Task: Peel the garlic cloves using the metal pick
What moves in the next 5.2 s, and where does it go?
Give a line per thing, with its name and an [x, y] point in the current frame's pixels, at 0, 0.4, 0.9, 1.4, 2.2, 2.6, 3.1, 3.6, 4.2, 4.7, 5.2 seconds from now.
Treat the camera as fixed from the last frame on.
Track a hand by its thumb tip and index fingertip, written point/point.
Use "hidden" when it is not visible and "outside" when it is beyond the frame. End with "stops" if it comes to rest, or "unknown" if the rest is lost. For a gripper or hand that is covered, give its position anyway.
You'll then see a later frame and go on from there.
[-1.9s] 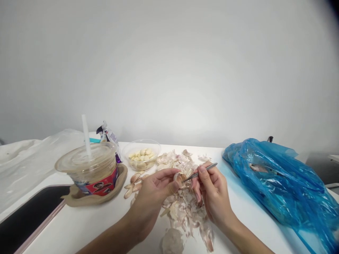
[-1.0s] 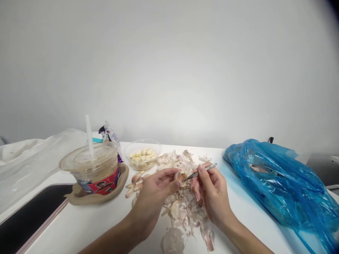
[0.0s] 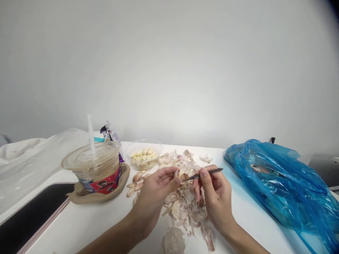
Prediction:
garlic clove: [180, 176] [181, 176] [180, 174] [177, 174] [175, 170] [178, 173] [175, 172] [177, 171] [177, 173] stops
left hand: [182, 176]/[178, 169] [183, 177]/[180, 170] [180, 175]/[178, 168] [177, 169]/[179, 163] [173, 169]/[176, 162] [177, 172]/[179, 165] [174, 167]/[181, 161] [174, 169]/[177, 161] [178, 171]/[176, 162] [178, 174]/[176, 165] [178, 174]/[179, 166]
right hand: [202, 170]/[199, 181] [201, 171]/[199, 180] [201, 171]/[199, 179] [201, 169]/[199, 183] [204, 167]/[202, 181] [201, 171]/[197, 174] [203, 170]/[195, 168] [204, 176]/[198, 178] [202, 176]/[197, 179] [199, 177]/[194, 178] [201, 172]/[196, 180]

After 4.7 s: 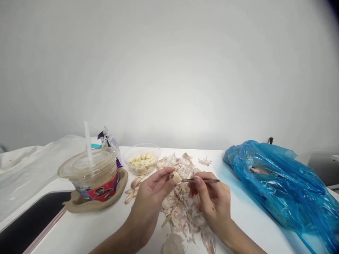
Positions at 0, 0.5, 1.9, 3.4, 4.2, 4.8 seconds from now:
garlic clove: [176, 178] [176, 180] [175, 180] [172, 179] [173, 184] [177, 181]
left hand: [176, 179]/[174, 169] [176, 178]/[177, 170] [175, 179]/[175, 169] [177, 179]/[173, 173] [184, 186]/[182, 172] [183, 188]/[179, 177]
right hand: [197, 181]/[192, 182] [199, 176]/[194, 184] [195, 185]/[188, 189] [198, 188]/[194, 183] [200, 182]/[195, 181] [200, 180]/[194, 177]

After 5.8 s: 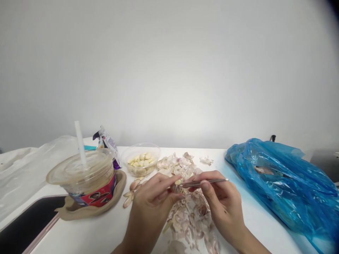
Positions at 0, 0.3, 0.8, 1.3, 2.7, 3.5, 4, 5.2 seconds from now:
metal pick: [204, 182] [203, 181] [200, 171] [201, 175] [200, 181] [199, 177] [202, 181] [203, 179]
left hand: [182, 194]/[183, 180] [183, 194]/[185, 177] [183, 184]/[188, 169] [184, 188]/[187, 173] [182, 187]/[184, 175] [182, 188]/[180, 175] [184, 192]/[182, 178] [183, 193]/[184, 183]
right hand: [202, 185]/[195, 183] [203, 180]/[195, 181] [198, 171]/[193, 174] [200, 172]/[197, 180] [199, 178]/[195, 186] [197, 178]/[192, 179] [200, 181]/[195, 183] [202, 177]/[199, 184]

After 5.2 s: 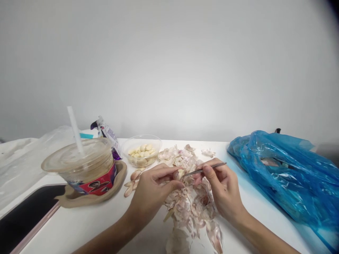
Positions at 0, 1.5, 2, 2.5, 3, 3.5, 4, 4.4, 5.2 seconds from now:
left hand: [184, 182]/[184, 173] [185, 184]/[188, 172] [182, 177]/[185, 165] [184, 177]/[191, 169] stops

